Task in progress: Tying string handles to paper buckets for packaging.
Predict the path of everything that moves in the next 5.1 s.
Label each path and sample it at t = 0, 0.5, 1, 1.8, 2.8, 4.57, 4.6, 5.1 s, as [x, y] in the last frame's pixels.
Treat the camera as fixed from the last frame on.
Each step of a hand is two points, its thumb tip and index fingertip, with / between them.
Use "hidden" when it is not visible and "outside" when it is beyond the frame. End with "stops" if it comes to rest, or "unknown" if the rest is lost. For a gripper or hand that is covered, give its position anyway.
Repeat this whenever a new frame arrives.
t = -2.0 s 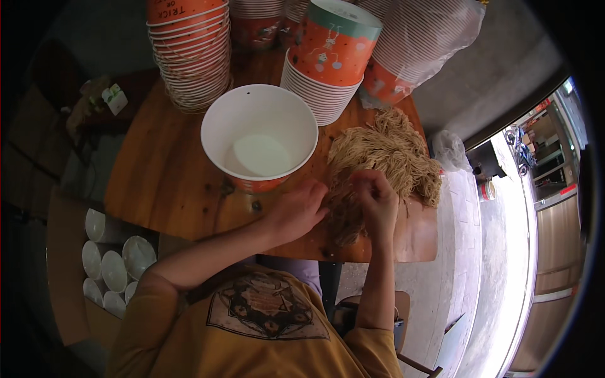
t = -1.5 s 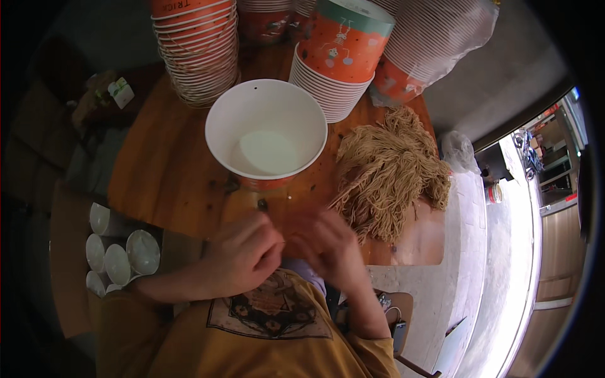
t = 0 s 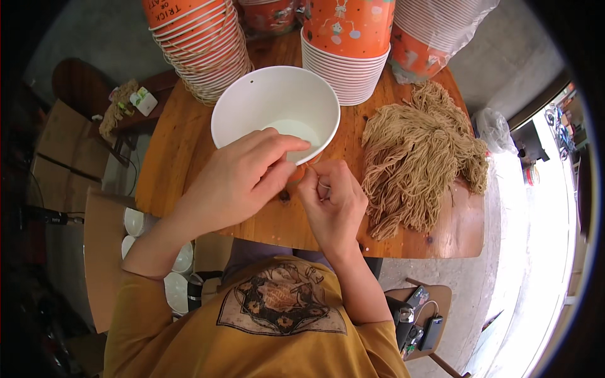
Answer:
orange paper bucket with white interior: [275, 121] [266, 124] [254, 120] [238, 127] [285, 129] [270, 139] stops
piece of tan twine: [316, 174] [307, 166] [345, 168] [229, 155] [288, 170] [296, 173] [296, 176] [297, 183]
left hand: [280, 162]/[300, 144] [291, 151]/[287, 153] [271, 161]/[281, 130] [248, 150]/[256, 150] [298, 173]/[313, 162] [299, 174]/[306, 173] stops
right hand: [309, 169]/[318, 174] [303, 171]/[315, 166] [275, 156]/[275, 155] [219, 161]/[218, 164] [263, 120]/[260, 136] [252, 217]/[237, 216] [250, 231]/[233, 228] [305, 124]/[287, 123]

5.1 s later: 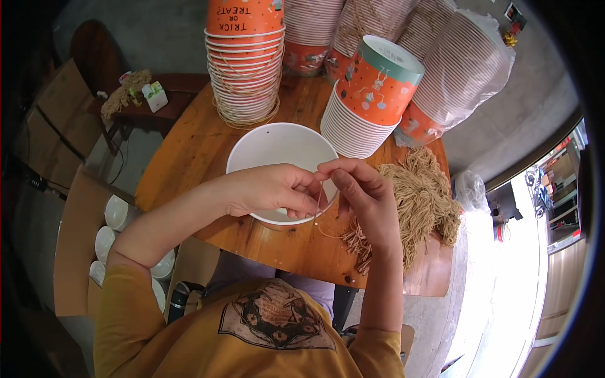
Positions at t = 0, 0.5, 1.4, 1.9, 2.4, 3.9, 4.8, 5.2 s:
piece of tan twine: [319, 217] [323, 220] [319, 232] [313, 238] stops
left hand: [319, 210]/[321, 210] [324, 212]/[324, 212] [315, 208]/[323, 202] [316, 208]/[329, 193] [313, 210]/[314, 204] [309, 208]/[316, 188] [307, 210]/[317, 202] [312, 211]/[311, 205]
right hand: [336, 174]/[322, 169] [316, 228]/[328, 223] [324, 221]/[333, 207] [322, 216]/[329, 213] [320, 219]/[328, 218] [322, 212]/[330, 209] [327, 213]/[333, 212] [329, 212]/[334, 211]

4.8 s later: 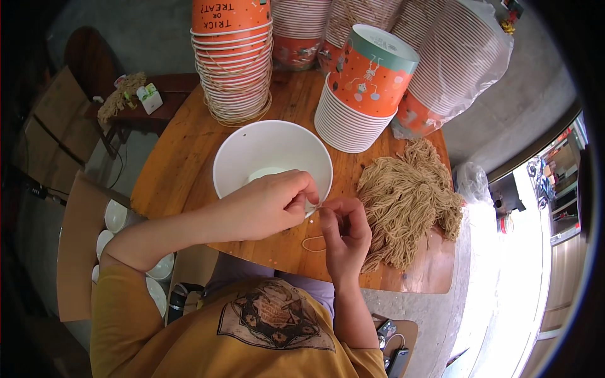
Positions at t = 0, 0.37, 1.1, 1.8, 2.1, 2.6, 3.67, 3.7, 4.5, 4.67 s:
orange paper bucket with white interior: [272, 172] [274, 171] [276, 171] [278, 170] [277, 169] [280, 174] [300, 178] [301, 177] [295, 175] [295, 174]
piece of tan twine: [308, 238] [307, 238] [308, 238] [309, 238] [307, 238] [321, 235] [289, 184] [290, 183] [293, 180] [292, 178]
left hand: [300, 209]/[309, 200] [304, 209]/[303, 204] [302, 204]/[302, 200] [302, 204]/[302, 200] [302, 205]/[299, 201] [284, 220]/[283, 208] [278, 200]/[273, 196] [278, 201]/[274, 197] [268, 221]/[263, 213] [271, 226]/[272, 216]
right hand: [321, 211]/[327, 210] [323, 209]/[328, 209] [325, 213]/[330, 209] [324, 220]/[330, 213] [316, 224]/[323, 218] [339, 235]/[344, 229] [300, 176]/[305, 178] [302, 175]/[306, 177] [310, 163]/[317, 169] [308, 163]/[316, 169]

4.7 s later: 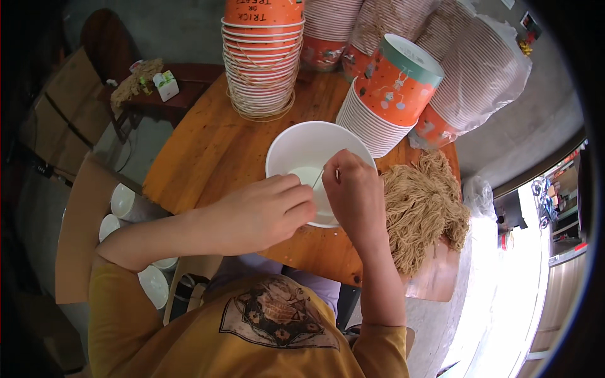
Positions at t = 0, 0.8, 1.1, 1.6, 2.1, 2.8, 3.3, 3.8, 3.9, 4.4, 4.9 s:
orange paper bucket with white interior: [320, 174] [292, 161] [297, 159] [297, 159] [297, 159] [297, 158] [295, 157] stops
piece of tan twine: [319, 178] [349, 157] [348, 165] [366, 192] [354, 171] [351, 161] [349, 158] [343, 150] stops
left hand: [294, 224]/[297, 214] [247, 129]/[254, 133] [308, 173]/[318, 147] [306, 234]/[320, 215] [314, 227]/[323, 211] [316, 200]/[325, 184] [314, 204]/[318, 185] [316, 185]/[322, 177] [320, 186]/[319, 182] [327, 191]/[321, 187] [328, 174]/[325, 172]
right hand: [334, 165]/[340, 172] [405, 167]/[394, 165] [389, 166]/[374, 159] [400, 170]/[388, 158] [327, 233]/[333, 209] [337, 216]/[347, 217] [332, 207]/[344, 207] [328, 200]/[338, 202] [328, 200]/[338, 202] [331, 198]/[338, 185] [320, 197]/[335, 181]

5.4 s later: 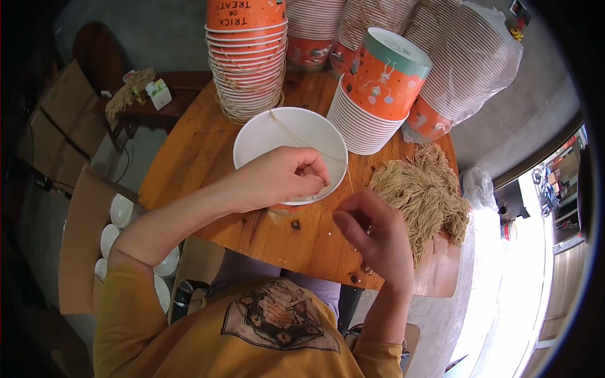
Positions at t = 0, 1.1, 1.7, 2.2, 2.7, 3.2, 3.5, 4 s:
orange paper bucket with white interior: [290, 158] [300, 164] [302, 165] [302, 164] [302, 166] stops
piece of tan twine: [337, 160] [342, 180] [343, 186] [343, 187] [345, 188] [341, 200] [334, 200] [337, 202]
left hand: [323, 186]/[320, 187] [329, 204]/[330, 204] [331, 203]/[332, 203] [331, 203]/[333, 200] [332, 200]/[333, 200] [335, 201]/[338, 197] [333, 200]/[337, 193] [328, 204]/[332, 202]
right hand: [338, 215]/[346, 211] [346, 198]/[353, 190] [339, 208]/[348, 204] [338, 208]/[347, 207] [336, 208]/[346, 209] [327, 214]/[335, 214] [344, 214]/[342, 208] [349, 210]/[350, 206]

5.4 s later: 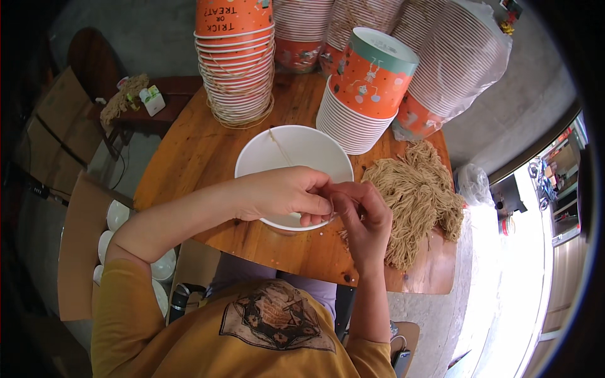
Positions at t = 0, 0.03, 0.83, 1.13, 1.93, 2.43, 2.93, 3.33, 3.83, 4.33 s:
piece of tan twine: [331, 206] [332, 206] [345, 194] [340, 206] [332, 199] [340, 201] [342, 198] [341, 202] [338, 202] [334, 204]
left hand: [331, 208]/[332, 212] [331, 209]/[331, 214] [336, 204]/[339, 206] [335, 205]/[338, 206] [325, 203]/[332, 194] [331, 204]/[338, 190] [331, 201]/[344, 189] [333, 206]/[335, 198] [326, 203]/[328, 195] [322, 205]/[326, 195]
right hand: [335, 198]/[335, 190] [336, 197]/[336, 190] [337, 218]/[348, 212] [334, 217]/[341, 218] [335, 219]/[334, 207] [335, 207]/[344, 202] [339, 206]/[343, 205] [340, 206]/[342, 206] [334, 207]/[341, 206] [331, 209]/[340, 209]

